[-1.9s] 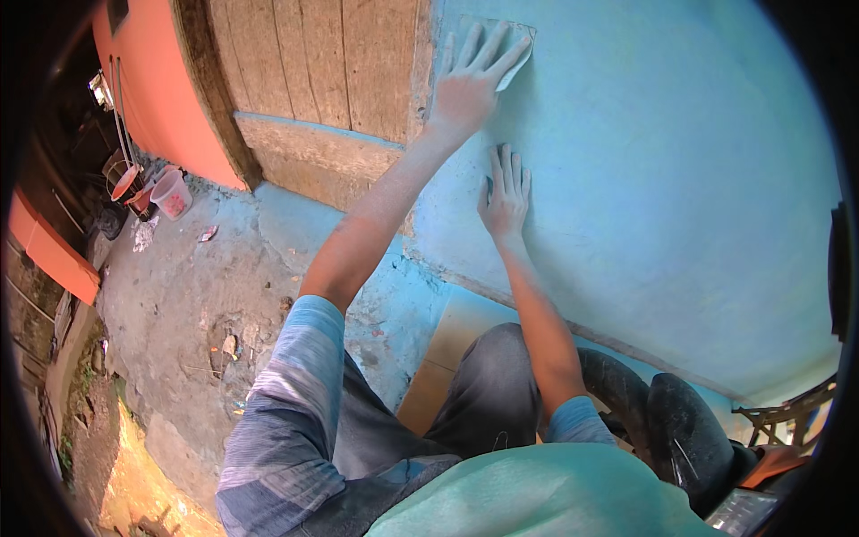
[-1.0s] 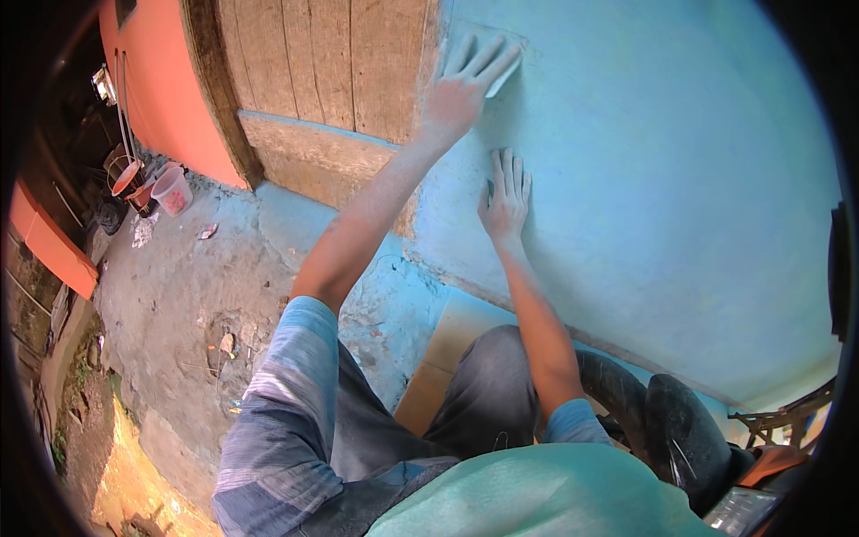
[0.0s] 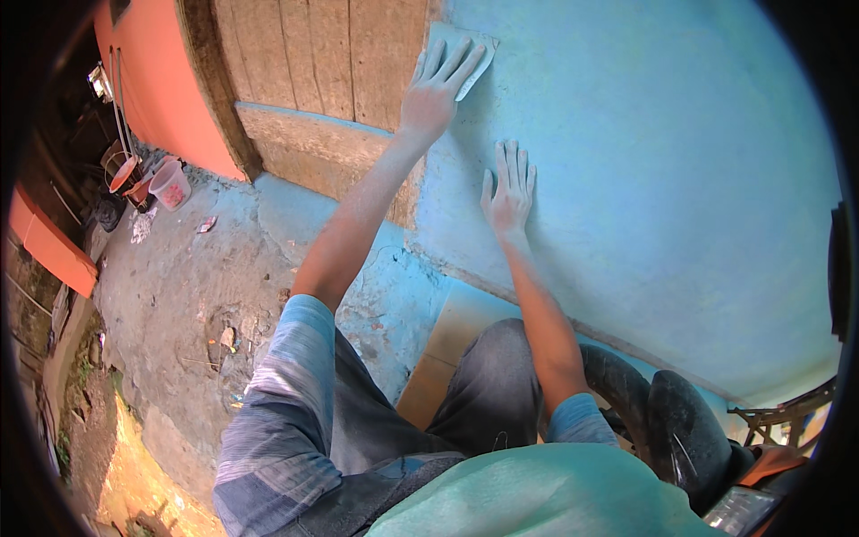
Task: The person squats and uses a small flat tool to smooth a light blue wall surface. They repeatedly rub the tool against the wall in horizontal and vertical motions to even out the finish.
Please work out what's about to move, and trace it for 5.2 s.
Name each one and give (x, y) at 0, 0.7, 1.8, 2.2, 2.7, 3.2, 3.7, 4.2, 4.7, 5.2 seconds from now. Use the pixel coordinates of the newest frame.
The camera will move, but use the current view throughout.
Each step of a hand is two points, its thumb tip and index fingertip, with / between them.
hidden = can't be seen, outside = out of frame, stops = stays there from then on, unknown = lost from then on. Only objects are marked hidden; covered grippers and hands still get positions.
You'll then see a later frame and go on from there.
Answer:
dusty square of sandpaper: (458, 59) (458, 75) (489, 140) (498, 159) (456, 145) (458, 174) (492, 197) (474, 188) (438, 165) (442, 171)
left hand: (450, 79)/(483, 46) (462, 95)/(486, 61) (480, 160)/(511, 134) (485, 172)/(516, 151) (457, 161)/(482, 137) (471, 191)/(482, 159) (482, 209)/(502, 183) (472, 203)/(482, 171) (459, 187)/(450, 153) (459, 193)/(450, 157)
right hand: (490, 173)/(500, 143) (492, 174)/(500, 144) (549, 153)/(559, 138) (576, 166)/(620, 165) (575, 169)/(617, 166) stops

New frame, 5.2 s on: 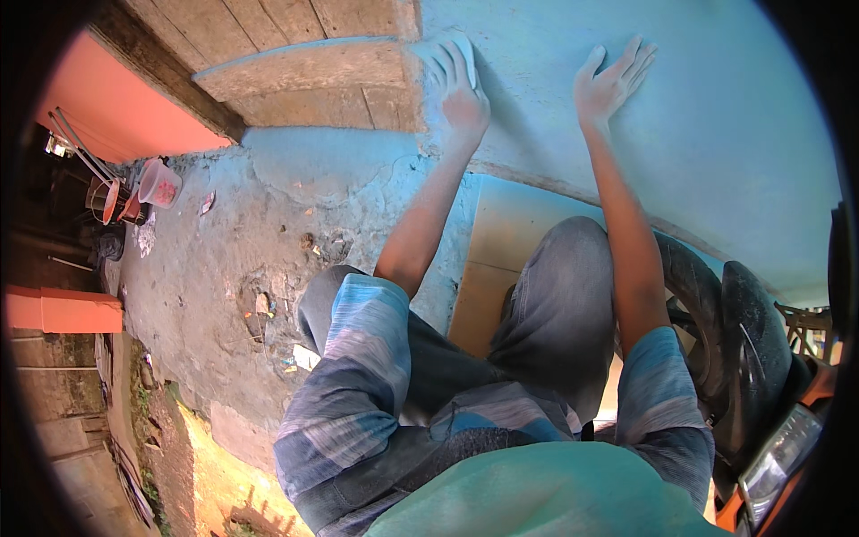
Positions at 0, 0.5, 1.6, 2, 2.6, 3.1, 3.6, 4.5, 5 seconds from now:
dusty square of sandpaper: (448, 60) (490, 73) (453, 57) (453, 59) (478, 67) (435, 59) (477, 73) (521, 99) (491, 93)
left hand: (473, 80)/(453, 43) (510, 90)/(488, 56) (483, 74)/(449, 42) (481, 73)/(448, 44) (500, 90)/(475, 51) (471, 72)/(432, 45) (503, 91)/(474, 55) (538, 121)/(523, 81) (490, 106)/(500, 74)

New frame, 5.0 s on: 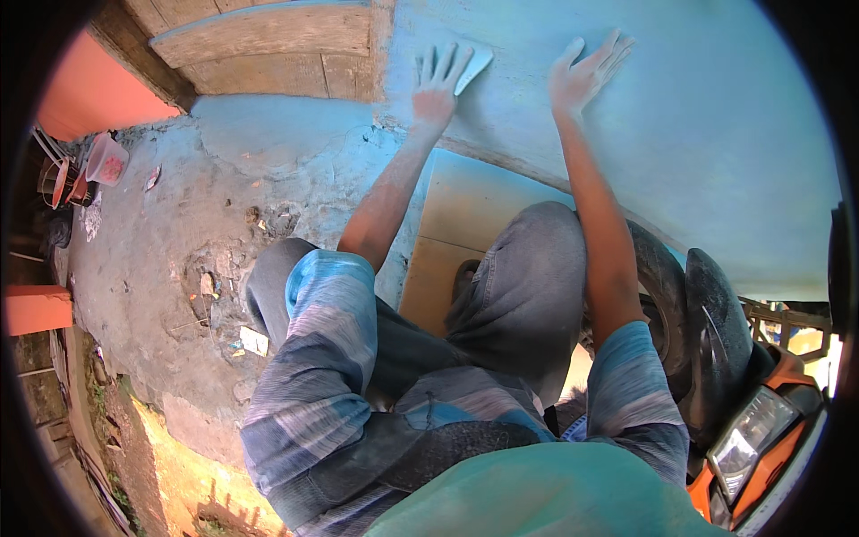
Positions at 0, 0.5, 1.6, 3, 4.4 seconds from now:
dusty square of sandpaper: (454, 66) (400, 54) (440, 75) (395, 70) (475, 93)
left hand: (451, 79)/(466, 47) (415, 66)/(413, 34) (440, 82)/(463, 57) (428, 79)/(402, 54) (489, 107)/(475, 71)

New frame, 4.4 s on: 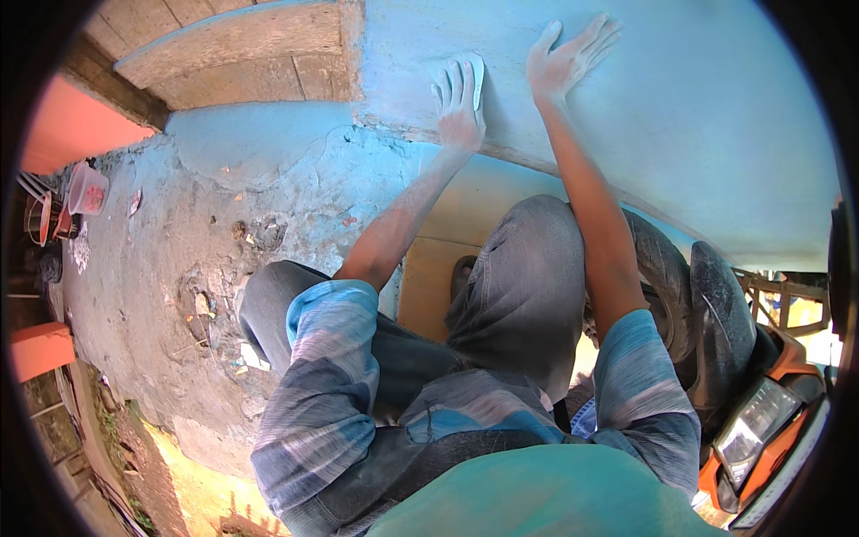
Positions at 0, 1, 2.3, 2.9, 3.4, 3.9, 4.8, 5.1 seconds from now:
dusty square of sandpaper: (458, 83) (372, 76) (353, 80) (360, 75) (353, 80) (342, 86) (341, 73) (337, 89)
left hand: (474, 97)/(457, 60) (398, 66)/(363, 63) (375, 54)/(334, 58) (385, 50)/(349, 51) (377, 56)/(340, 59) (366, 65)/(328, 72) (342, 65)/(312, 81) (344, 81)/(313, 76)

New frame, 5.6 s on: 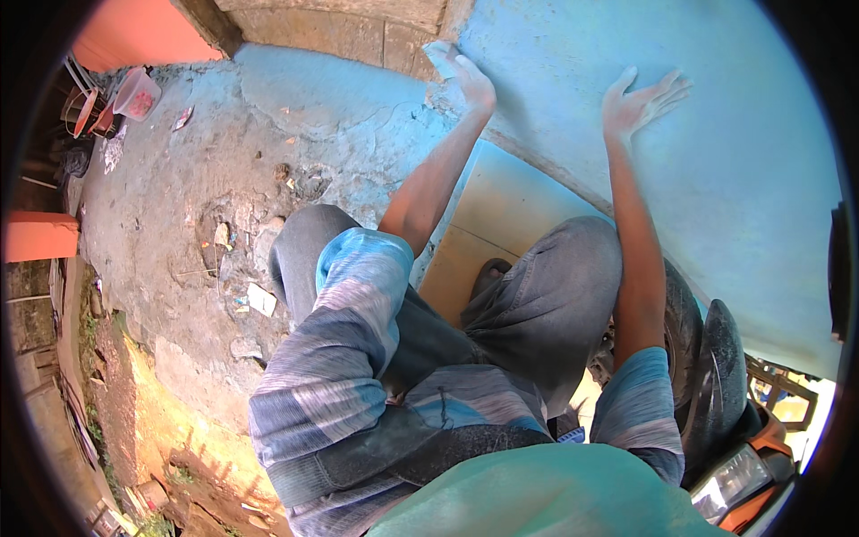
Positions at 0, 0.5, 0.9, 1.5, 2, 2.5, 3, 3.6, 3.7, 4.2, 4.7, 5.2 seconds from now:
dusty square of sandpaper: (443, 59) (449, 66) (418, 57) (463, 52) (469, 36) (461, 75) (472, 74) (499, 45) (482, 53) (478, 70) (475, 72) (496, 52)
left hand: (458, 56)/(432, 45) (446, 56)/(436, 63) (393, 58)/(394, 47) (481, 53)/(452, 28) (496, 48)/(473, 25) (479, 78)/(460, 56) (490, 77)/(471, 57) (524, 65)/(498, 28) (512, 67)/(483, 36) (501, 73)/(474, 47) (499, 69)/(471, 47) (518, 55)/(492, 23)
right hand: (628, 64)/(678, 68) (629, 67)/(678, 70) (629, 63)/(675, 69) (627, 64)/(673, 68) (619, 64)/(663, 66) (608, 66)/(655, 66) (615, 67)/(662, 66) (623, 67)/(668, 67) (627, 66)/(673, 64) (632, 72)/(675, 67) (627, 70)/(674, 65) (626, 75)/(671, 72)

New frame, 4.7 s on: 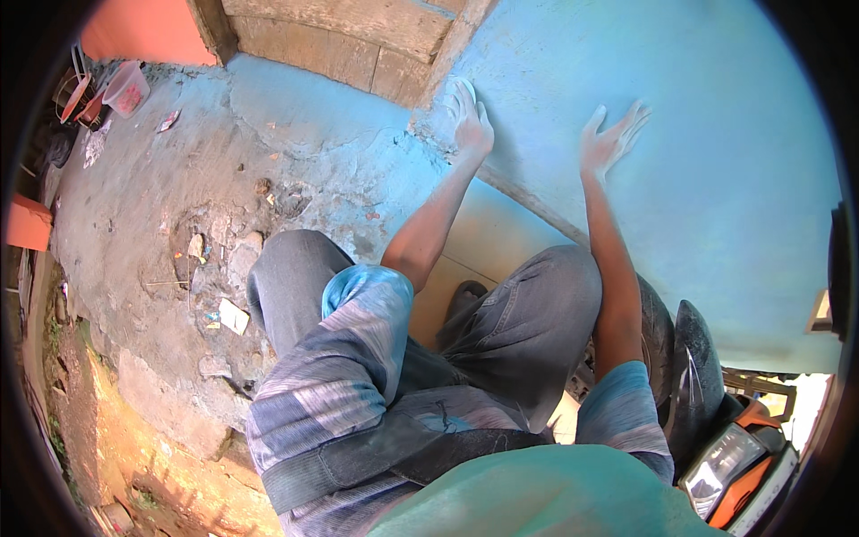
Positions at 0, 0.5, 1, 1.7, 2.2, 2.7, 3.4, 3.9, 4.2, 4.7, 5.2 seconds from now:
dusty square of sandpaper: (460, 102) (484, 85) (511, 55) (466, 85) (488, 77) (490, 70) (499, 86) (528, 71) (532, 74) (602, 78) (643, 112)
left hand: (483, 101)/(459, 78) (503, 89)/(483, 58) (524, 71)/(508, 33) (487, 96)/(470, 67) (503, 90)/(493, 60) (505, 78)/(497, 48) (512, 101)/(509, 66) (521, 57)/(525, 53) (522, 58)/(527, 56) (507, 68)/(492, 59) (501, 77)/(474, 47)
right hand: (601, 105)/(642, 100) (599, 109)/(640, 106) (596, 111)/(639, 110) (587, 101)/(630, 101) (588, 108)/(630, 107) (586, 107)/(626, 106) (598, 107)/(637, 106) (570, 66)/(570, 62) (548, 73)/(535, 66) (590, 78)/(591, 69) (620, 119)/(643, 92)

